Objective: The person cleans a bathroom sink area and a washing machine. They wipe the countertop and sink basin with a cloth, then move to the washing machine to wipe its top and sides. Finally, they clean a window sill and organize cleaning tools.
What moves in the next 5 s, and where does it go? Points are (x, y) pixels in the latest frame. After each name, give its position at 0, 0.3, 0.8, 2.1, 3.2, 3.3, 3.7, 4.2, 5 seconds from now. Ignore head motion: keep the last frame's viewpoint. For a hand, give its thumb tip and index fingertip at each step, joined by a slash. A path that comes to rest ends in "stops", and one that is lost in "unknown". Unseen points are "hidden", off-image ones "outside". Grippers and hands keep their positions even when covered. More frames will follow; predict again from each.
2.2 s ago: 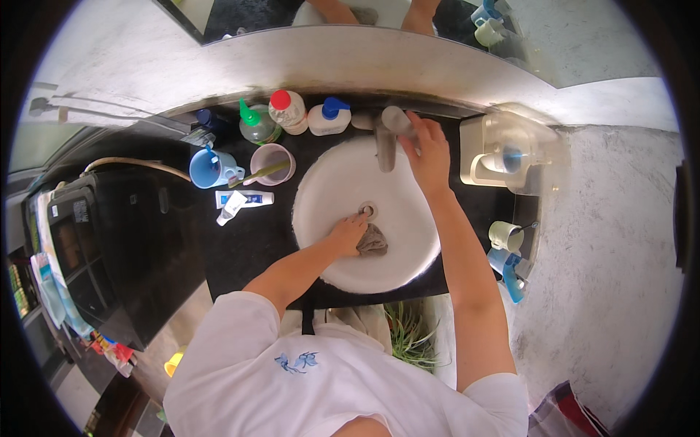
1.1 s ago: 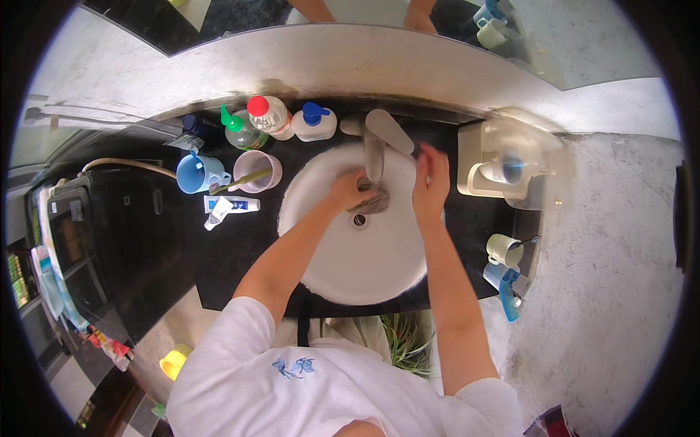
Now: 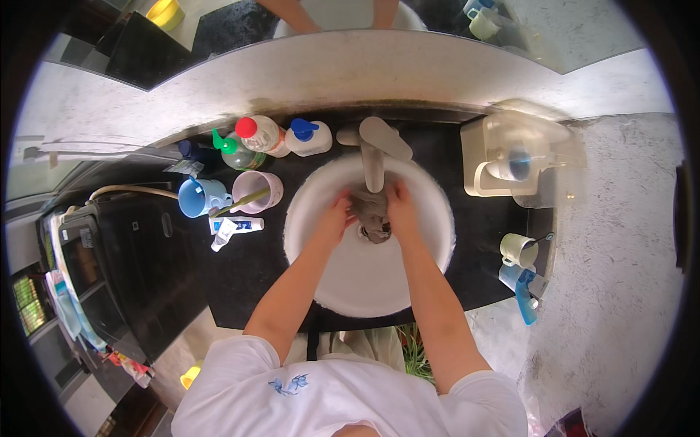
grey cleaning cloth: (372, 214) (372, 213) (367, 214) (362, 231) (357, 245) (358, 243) (363, 228) (357, 242) (360, 230)
left hand: (350, 199)/(353, 192) (359, 191)/(368, 190) (362, 183)/(368, 188) (355, 254)/(360, 235) (358, 227)/(362, 229) (357, 229)/(358, 228) (350, 246)/(356, 223) (351, 219)/(364, 226) (344, 239)/(336, 221)
right hand: (388, 186)/(387, 183) (381, 189)/(390, 179) (368, 189)/(372, 192) (365, 261)/(365, 237) (368, 224)/(372, 231) (372, 224)/(377, 228) (364, 249)/(364, 233) (339, 274)/(340, 268) (377, 236)/(384, 219)

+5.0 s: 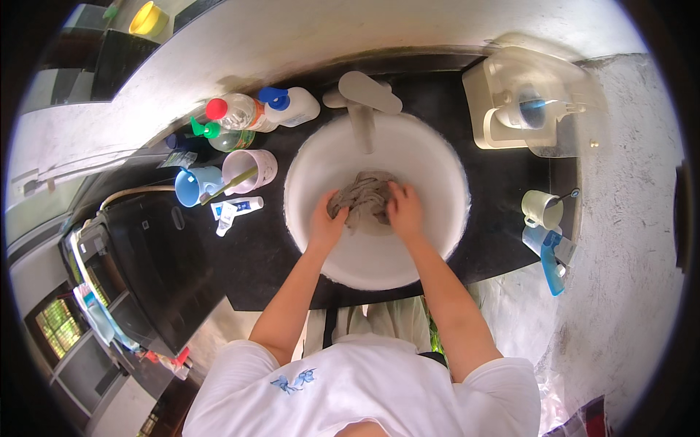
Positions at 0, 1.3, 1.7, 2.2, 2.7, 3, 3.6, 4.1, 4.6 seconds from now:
grey cleaning cloth: (365, 197) (367, 215) (374, 226) (374, 215) (371, 189) (368, 212) (368, 222) (367, 203) (366, 210)
left hand: (348, 208)/(338, 191) (361, 201)/(376, 203) (366, 202)/(376, 207) (347, 221)/(331, 201) (371, 222)/(363, 200) (352, 200)/(369, 202) (369, 207)/(382, 207) (356, 222)/(337, 199) (353, 199)/(366, 200)
right hand: (386, 202)/(392, 183) (350, 230)/(369, 210) (375, 207)/(372, 204) (403, 209)/(408, 183) (388, 199)/(387, 188) (371, 227)/(371, 219) (353, 211)/(360, 210) (387, 211)/(393, 194) (366, 233)/(365, 220)

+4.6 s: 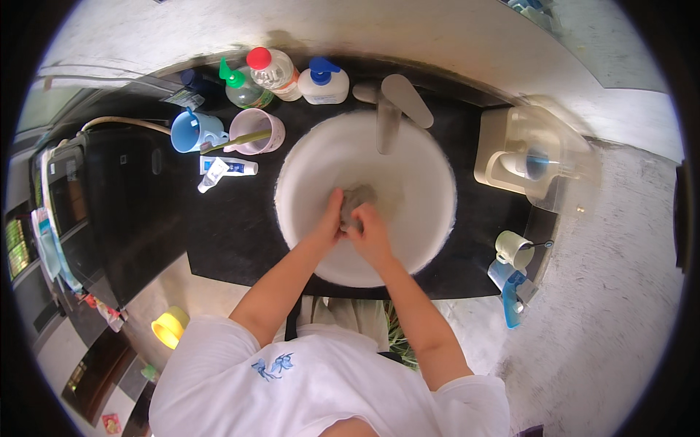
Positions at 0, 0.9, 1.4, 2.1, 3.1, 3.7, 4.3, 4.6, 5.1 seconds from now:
grey cleaning cloth: (355, 205) (361, 224) (358, 199) (357, 223) (355, 204) (362, 213) (366, 208) (385, 236) (369, 273)
left hand: (346, 191)/(355, 196) (357, 207)/(354, 203) (360, 214)/(343, 201) (354, 198)/(372, 204) (353, 226)/(335, 206) (406, 156)/(417, 114) (349, 189)/(354, 174) (366, 208)/(361, 198) (373, 201)/(381, 208)
right hand: (350, 228)/(353, 215) (373, 191)/(376, 193) (367, 215)/(368, 203) (342, 229)/(358, 206) (376, 204)/(374, 187) (373, 207)/(372, 188) (377, 231)/(377, 217) (394, 256)/(395, 239) (385, 304)/(375, 295)

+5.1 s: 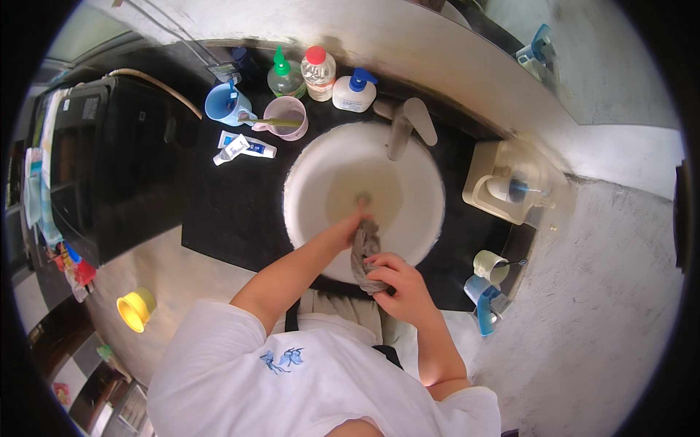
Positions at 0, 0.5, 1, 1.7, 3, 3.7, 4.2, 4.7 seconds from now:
grey cleaning cloth: (367, 258) (377, 249) (373, 255) (377, 222) (386, 232) (381, 258) (353, 235) (323, 229)
left hand: (368, 207)/(373, 216) (360, 219)/(366, 205) (378, 207)/(384, 218) (367, 208)/(393, 200) (383, 218)/(395, 233) (406, 257)/(399, 257) (367, 243)/(361, 251) (336, 234)/(328, 231)
right hand: (378, 289)/(372, 277) (398, 272)/(391, 260) (391, 284)/(382, 271) (395, 207)/(385, 194) (406, 206)/(388, 194) (375, 193)/(379, 217) (352, 195)/(353, 203) (336, 202)/(333, 207)

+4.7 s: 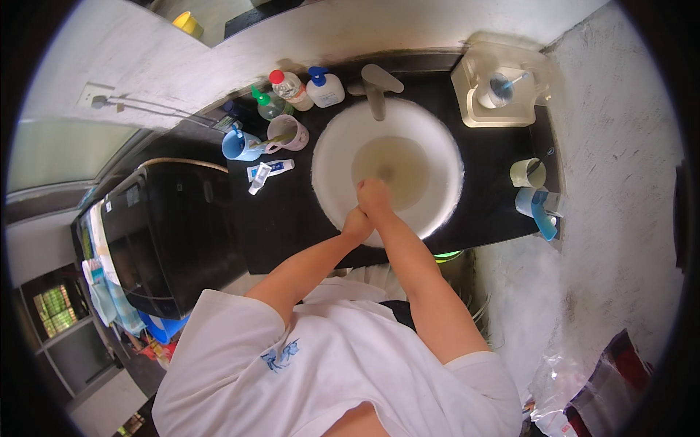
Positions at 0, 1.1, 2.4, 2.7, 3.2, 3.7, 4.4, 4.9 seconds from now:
grey cleaning cloth: (364, 211) (346, 206) (150, 303) (146, 274) (145, 222) (124, 204) (124, 204) (145, 193)
left hand: (377, 211)/(372, 213) (352, 210)/(347, 210) (153, 318)/(142, 306) (162, 298)/(144, 287) (146, 219)/(130, 209) (118, 204)/(112, 196) (119, 207)/(112, 201) (147, 197)/(137, 182)
right hand: (362, 182)/(363, 188) (391, 172)/(394, 160) (134, 270)/(130, 275) (171, 267)/(161, 266) (151, 225)/(146, 198) (124, 204)/(121, 181) (123, 202)/(121, 185) (152, 195)/(155, 178)

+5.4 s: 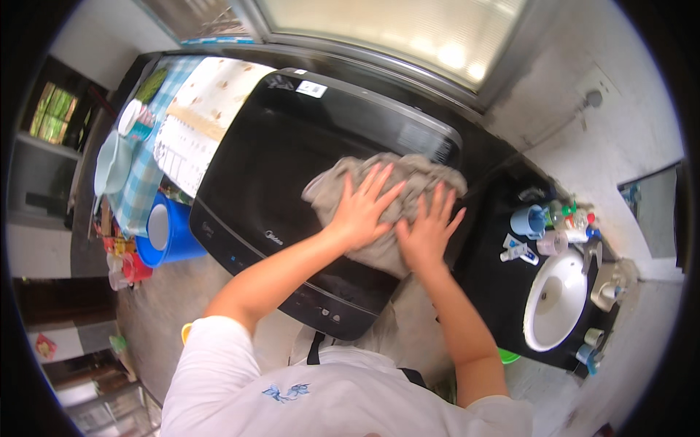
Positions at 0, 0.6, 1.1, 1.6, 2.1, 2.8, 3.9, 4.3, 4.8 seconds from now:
grey cleaning cloth: (385, 205) (244, 197) (328, 284) (350, 310) (380, 285) (320, 253) (299, 221) (324, 238) (336, 255)
left hand: (388, 225)/(402, 184) (237, 206)/(228, 184) (333, 306)/(322, 279) (351, 336)/(358, 324) (362, 299)/(366, 293) (319, 253)/(315, 248) (297, 218)/(301, 217) (325, 230)/(322, 225) (339, 257)/(336, 249)
right hand: (401, 221)/(421, 195) (238, 205)/(240, 172) (334, 305)/(345, 274) (359, 337)/(354, 320) (387, 295)/(414, 292) (330, 275)/(335, 273) (290, 226)/(286, 218) (320, 245)/(313, 238) (344, 265)/(335, 259)

